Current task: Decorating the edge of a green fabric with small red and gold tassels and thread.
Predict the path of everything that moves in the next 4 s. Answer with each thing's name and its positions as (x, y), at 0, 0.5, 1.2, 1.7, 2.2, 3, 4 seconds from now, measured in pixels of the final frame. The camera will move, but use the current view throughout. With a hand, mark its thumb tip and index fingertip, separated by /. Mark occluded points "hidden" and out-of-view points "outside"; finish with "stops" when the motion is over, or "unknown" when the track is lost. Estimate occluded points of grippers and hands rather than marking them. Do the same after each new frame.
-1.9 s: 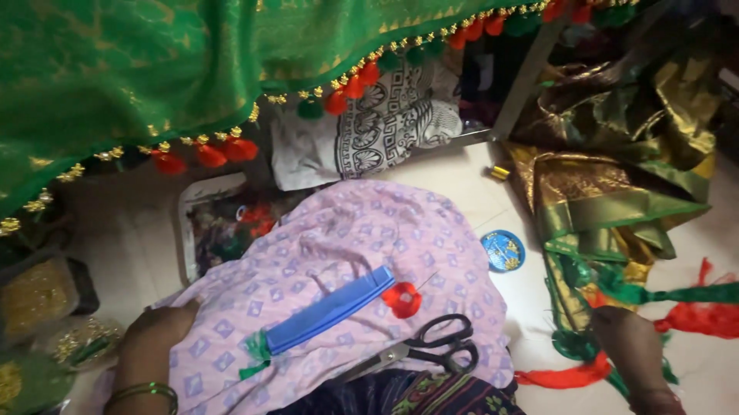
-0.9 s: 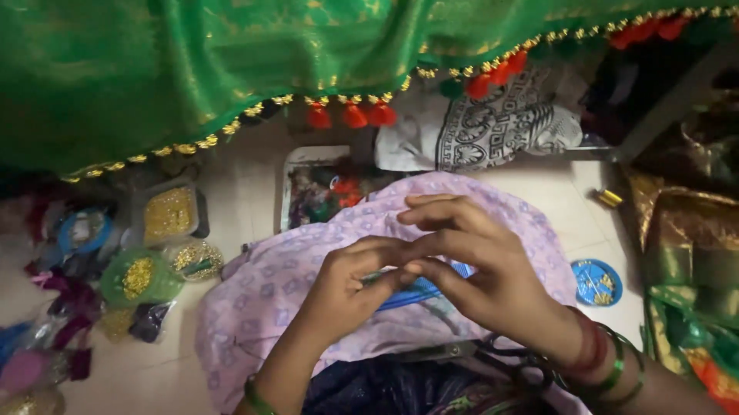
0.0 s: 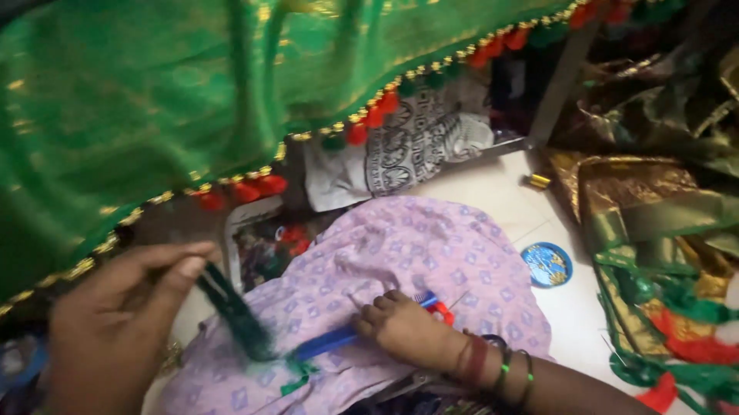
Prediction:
blue plastic comb: (356, 331) (630, 263) (548, 230) (500, 254) (521, 246) hidden hidden
green tassel thread bunch with needle: (234, 311) (510, 196) (451, 278) (433, 283) (408, 278) (371, 247) (323, 205)
left hand: (193, 270)/(202, 252) (498, 190)/(505, 182) (399, 316)/(397, 313) (372, 313)/(367, 308) (328, 297)/(325, 294) (391, 271)/(387, 252) (303, 162)/(299, 147)
right hand: (376, 336)/(362, 322) (627, 290)/(633, 281) (543, 263)/(552, 257) (515, 274)/(525, 271) (533, 270)/(537, 269) (395, 230)/(381, 218) (335, 182)/(327, 166)

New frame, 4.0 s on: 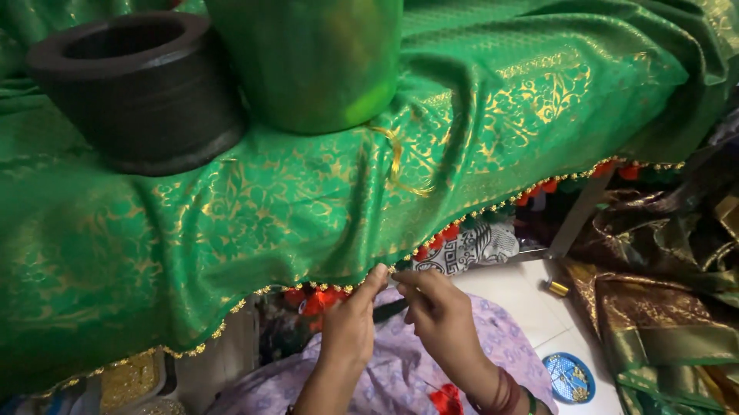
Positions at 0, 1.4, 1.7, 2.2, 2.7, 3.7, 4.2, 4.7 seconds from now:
green tassel thread bunch with needle: (389, 310) (400, 333) (410, 221) (474, 238) (412, 339) (414, 303) (398, 304) (393, 302)
left hand: (376, 272)/(370, 256) (381, 260)/(395, 249) (380, 263)/(391, 256) (387, 274)/(391, 272) (387, 293)/(386, 282) (382, 298)/(383, 286) (392, 314)/(387, 309) (398, 331)/(394, 329)
right hand: (403, 293)/(396, 278) (411, 234)/(409, 222) (476, 104)/(471, 84) outside/(719, 92) (454, 404)/(450, 408) (435, 328)/(441, 320) (410, 331)/(416, 322) (398, 324)/(401, 318)

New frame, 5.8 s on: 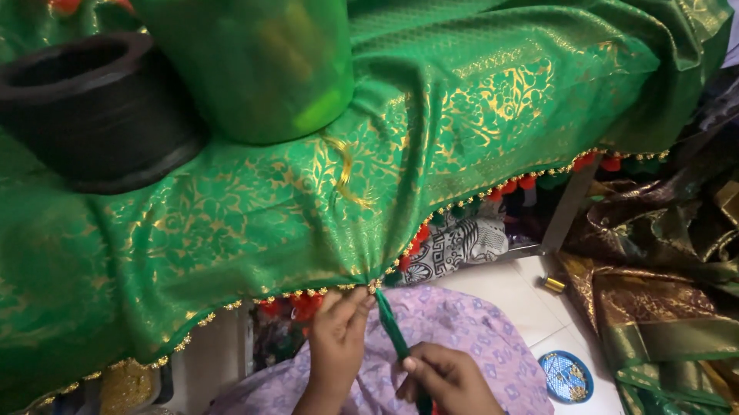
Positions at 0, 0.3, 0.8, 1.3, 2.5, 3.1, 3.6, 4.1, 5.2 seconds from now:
blue plastic comb: outside outside outside outside (465, 287) hidden hidden (440, 401) (440, 401)
green tassel thread bunch with needle: (394, 330) (380, 334) (383, 324) (396, 301) (381, 333) (387, 316) (393, 337) (413, 323) (374, 309)
left hand: (367, 301)/(368, 291) (369, 299)/(383, 297) (367, 299)/(373, 289) (381, 279)/(391, 275) (377, 283)/(389, 288) (386, 291)/(397, 292) (387, 303)/(386, 292) (386, 286)/(394, 289) (371, 292)/(377, 289)
right hand: (407, 363)/(399, 369) (387, 381)/(385, 390) (379, 282)/(369, 295) (408, 318)/(403, 317) (440, 322)/(415, 299) (435, 391)/(428, 379) (404, 292)/(393, 302) (425, 320)/(411, 333) (378, 279)/(366, 285)

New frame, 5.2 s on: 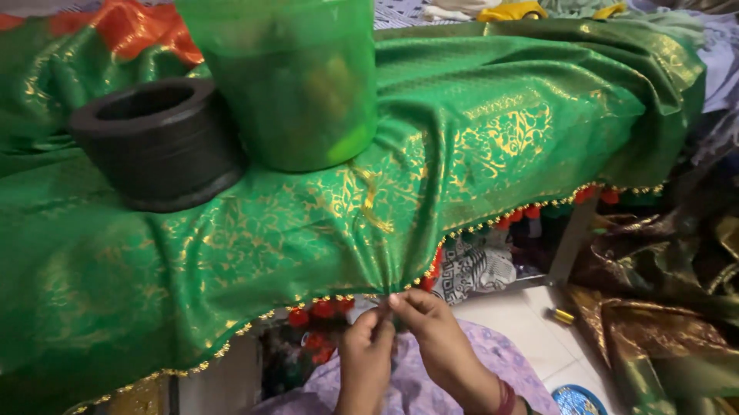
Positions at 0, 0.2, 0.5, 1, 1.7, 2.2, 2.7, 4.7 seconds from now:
green tassel thread bunch with needle: (391, 331) (401, 331) (410, 319) (396, 331) (402, 336) (401, 337) (399, 337) (403, 327)
thin gold thread strand: hidden hidden hidden hidden (375, 203) (398, 229) hidden hidden
left hand: (388, 314)/(394, 312) (390, 309)/(386, 296) (403, 304)/(417, 307) (405, 303)/(409, 303) (412, 302)/(413, 300) (410, 302)/(412, 308) (393, 298)/(403, 297) (405, 303)/(412, 304)
right hand: (396, 301)/(385, 307) (407, 309)/(398, 315) (414, 322)/(405, 329) (423, 198)/(414, 189) (383, 181)/(378, 186) (415, 232)/(410, 230) (468, 342)/(461, 347) unknown

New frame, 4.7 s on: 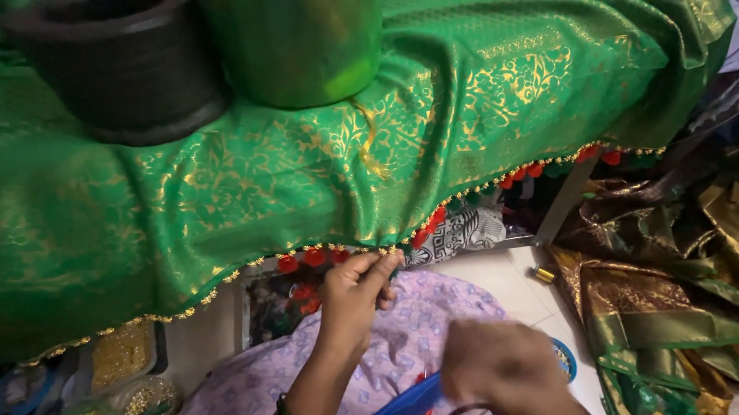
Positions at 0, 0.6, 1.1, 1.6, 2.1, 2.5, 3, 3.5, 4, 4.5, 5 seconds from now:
green tassel thread bunch with needle: (389, 282) (378, 305) (377, 288) (375, 301) (375, 303) (374, 305) (381, 291) (372, 312) (366, 297) (359, 279) (371, 300)
thin gold thread strand: hidden (394, 297) (405, 301) (403, 305) (401, 309) (399, 313) (413, 304) hidden hidden hidden hidden
left hand: (393, 258)/(400, 260) (390, 259)/(396, 262) (375, 253)/(384, 251) (375, 252)/(386, 254) (384, 265)/(394, 262) (377, 256)/(389, 256) (382, 258)/(392, 263) (391, 270)/(393, 270) (377, 264)/(378, 260) (368, 265)/(362, 255) (370, 259)/(374, 254)

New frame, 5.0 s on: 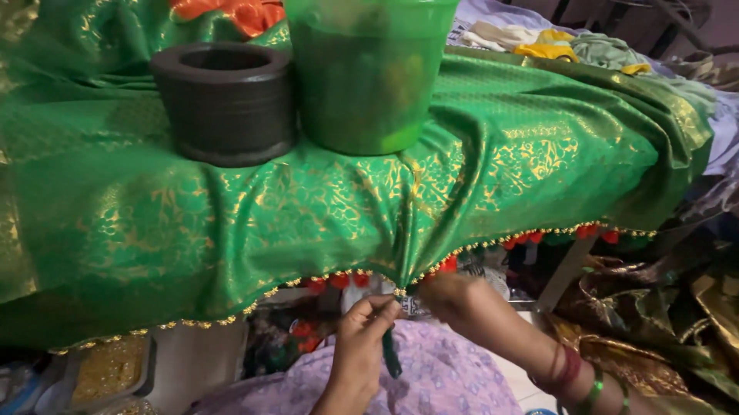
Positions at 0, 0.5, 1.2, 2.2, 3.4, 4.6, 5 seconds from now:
green tassel thread bunch with needle: (390, 346) (368, 323) (392, 343) (405, 333) (402, 335) (410, 327) (407, 315)
left hand: (394, 306)/(397, 302) (388, 310)/(382, 307) (399, 312)/(401, 306) (404, 317)/(397, 312) (413, 315)/(412, 309) (412, 327)/(413, 321) (417, 330)/(415, 316)
right hand: (431, 308)/(425, 300) (378, 300)/(373, 293) (449, 321)/(433, 313) (415, 301)/(413, 304) (436, 314)/(436, 307) (435, 296)/(431, 289) (421, 315)/(424, 317)

